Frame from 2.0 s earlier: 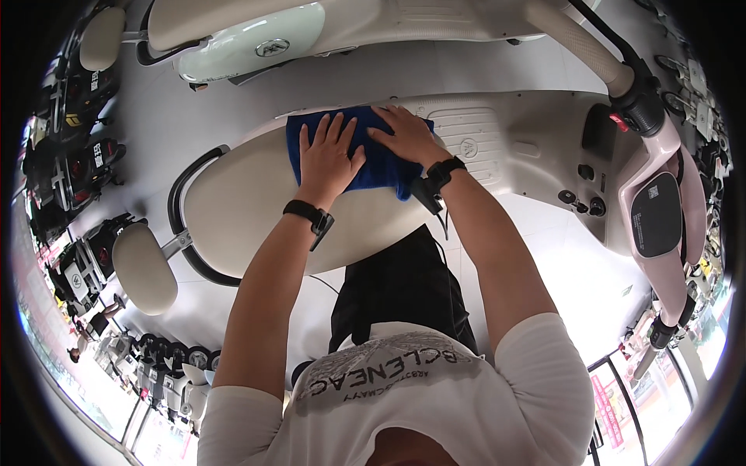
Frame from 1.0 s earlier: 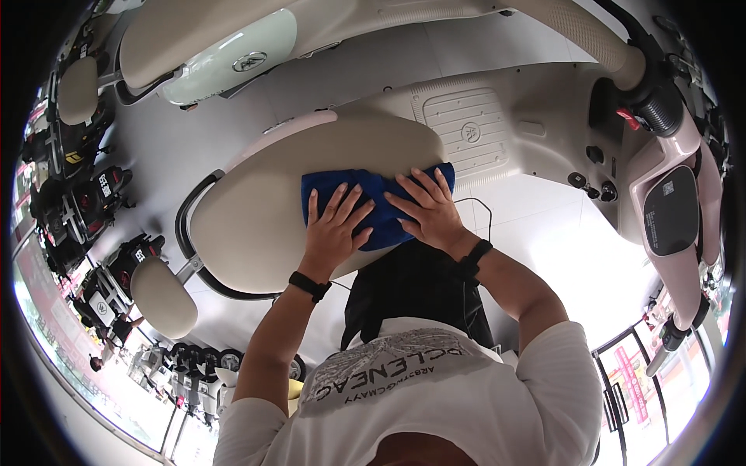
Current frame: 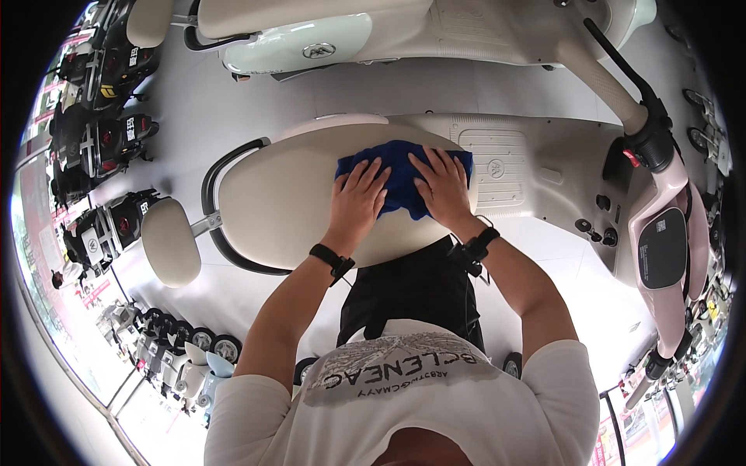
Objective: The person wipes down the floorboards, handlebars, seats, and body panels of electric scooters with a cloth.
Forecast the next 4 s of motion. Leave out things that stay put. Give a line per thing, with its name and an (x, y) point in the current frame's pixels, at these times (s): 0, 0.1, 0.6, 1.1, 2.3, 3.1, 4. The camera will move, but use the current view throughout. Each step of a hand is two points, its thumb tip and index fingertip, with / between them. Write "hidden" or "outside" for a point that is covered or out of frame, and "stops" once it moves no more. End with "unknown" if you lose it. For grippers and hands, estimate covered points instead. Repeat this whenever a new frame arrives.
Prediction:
blue cleaning cloth: (401, 177) (382, 192) (316, 167) (319, 154) (259, 168) (264, 200) (283, 228)
left hand: (382, 191)/(386, 172) (365, 213)/(368, 191) (303, 167)/(301, 143) (310, 162)/(294, 137) (249, 186)/(242, 169) (266, 224)/(247, 202) (289, 264)/(272, 242)
right hand: (418, 181)/(411, 157) (397, 200)/(389, 175) (327, 162)/(318, 138) (328, 143)/(323, 125) (266, 172)/(256, 154) (273, 211)/(254, 199) (297, 248)/(281, 240)

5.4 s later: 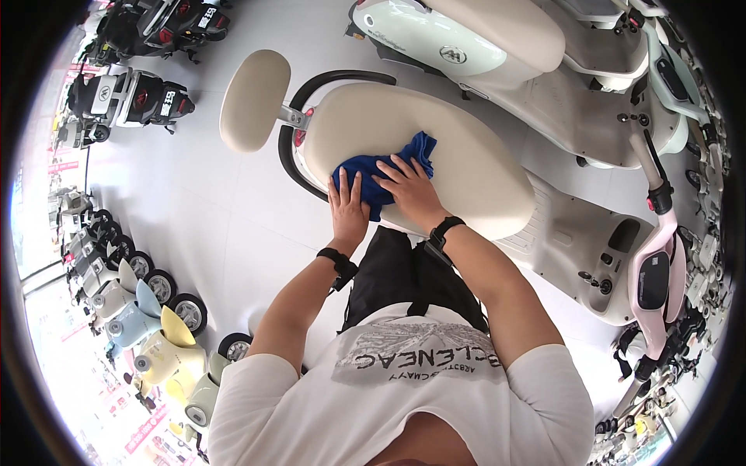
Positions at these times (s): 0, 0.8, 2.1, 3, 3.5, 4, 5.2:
blue cleaning cloth: (375, 178) (456, 219) (401, 201) (424, 200) (411, 199) (411, 198) (407, 171)
left hand: (362, 203)/(358, 174) (430, 230)/(452, 211) (373, 212)/(387, 187) (398, 205)/(407, 180) (375, 201)/(385, 181) (383, 187)/(391, 177) (390, 165)/(394, 144)
right hand: (393, 190)/(377, 178) (461, 242)/(460, 218) (412, 323)/(413, 320) (350, 342)/(347, 342) (429, 291)/(427, 289) (393, 363)/(379, 351) (413, 173)/(428, 149)

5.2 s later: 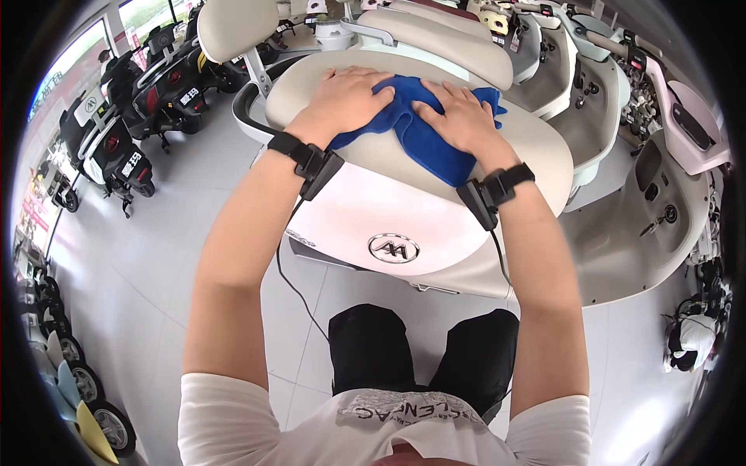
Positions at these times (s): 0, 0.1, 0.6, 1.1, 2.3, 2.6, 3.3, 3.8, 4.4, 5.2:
blue cleaning cloth: (408, 120) (415, 119) (417, 138) (423, 144) (389, 229) (370, 246) (394, 250) (405, 219) (421, 214) (405, 239)
left hand: (387, 98)/(388, 80) (388, 94)/(389, 75) (392, 106)/(391, 81) (398, 147)/(403, 119) (358, 241)/(371, 220) (346, 254)/(351, 232) (379, 262)/(379, 237) (388, 234)/(391, 202) (414, 230)/(406, 198) (398, 255)/(393, 228)
right hand: (418, 109)/(430, 87) (421, 103)/(428, 86) (432, 131)/(437, 106) (444, 158)/(437, 128) (416, 254)/(400, 234) (400, 267)/(377, 249) (424, 276)/(407, 266) (428, 246)/(412, 234) (446, 235)/(432, 219) (427, 264)/(415, 252)

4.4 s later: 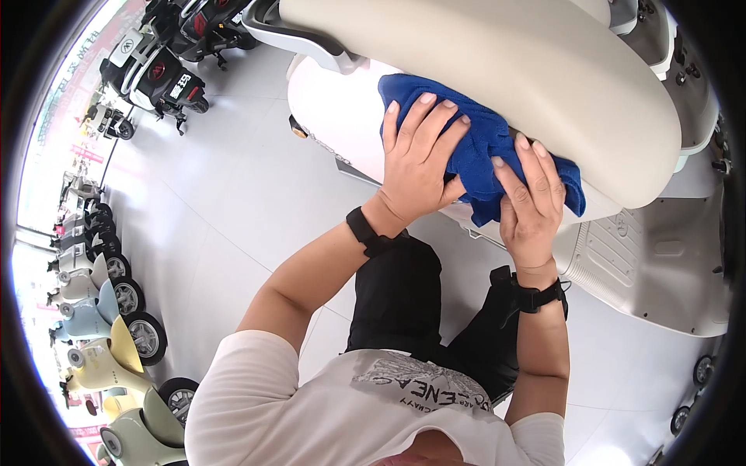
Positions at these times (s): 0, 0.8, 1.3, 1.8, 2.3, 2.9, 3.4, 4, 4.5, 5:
blue cleaning cloth: (481, 147) (457, 175) (436, 182) (364, 119) (333, 88) (351, 149) (417, 188) (467, 171) (452, 208) (486, 152)
left hand: (469, 167)/(464, 121) (447, 193)/(444, 158) (427, 198)/(419, 169) (357, 120)/(338, 85) (322, 86)/(317, 62) (345, 146)/(337, 126) (417, 206)/(399, 171) (457, 199)/(455, 164) (439, 221)/(445, 207) (473, 181)/(482, 132)
right hand: (510, 183)/(494, 157) (481, 213)/(467, 195) (460, 215)/(446, 198) (390, 147)/(366, 116) (344, 117)/(320, 85) (365, 173)/(340, 151) (459, 225)/(430, 207) (492, 211)/(473, 197) (475, 238)/(461, 228) (493, 196)/(505, 171)

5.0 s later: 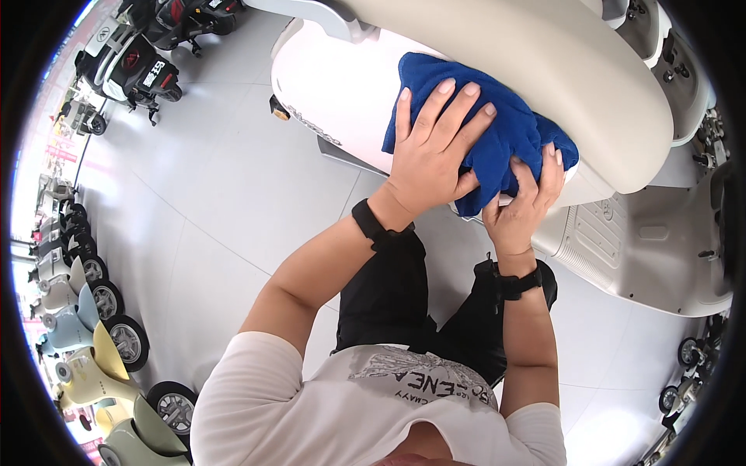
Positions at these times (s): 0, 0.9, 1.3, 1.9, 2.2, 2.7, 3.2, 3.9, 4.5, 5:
blue cleaning cloth: (492, 132) (406, 123) (307, 77) (337, 146) (383, 180) (529, 216) (556, 221) (563, 208) (581, 240) (587, 250)
left hand: (478, 161)/(490, 111) (407, 136)/(381, 96) (319, 78)/(289, 60) (358, 157)/(349, 139) (400, 194)/(399, 175) (494, 245)/(508, 215) (526, 248)/(544, 223) (540, 252)/(558, 214) (555, 281)/(574, 249) (568, 253)/(576, 228)
right hand: (496, 177)/(511, 152) (428, 167)/(421, 144) (326, 102)/(308, 77) (365, 174)/(351, 153) (415, 210)/(406, 195) (566, 240)/(556, 228) (553, 246)/(558, 224) (565, 230)/(568, 207) (589, 262)/(592, 245) (589, 271)/(598, 254)

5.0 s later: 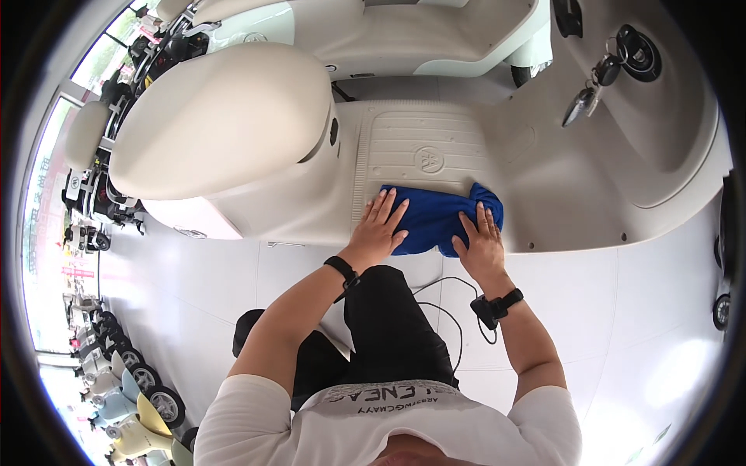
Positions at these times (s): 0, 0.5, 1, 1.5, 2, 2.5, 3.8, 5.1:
blue cleaning cloth: (437, 218) (444, 195) (470, 232) (449, 209) (364, 220) (443, 231) (395, 207) (452, 140)
right hand: (456, 239)/(463, 214) (464, 203)/(470, 178) (487, 253)/(492, 235) (462, 215)/(471, 196) (367, 242)/(367, 219) (463, 259)/(466, 234) (416, 206)/(420, 182) (453, 142)/(466, 117)

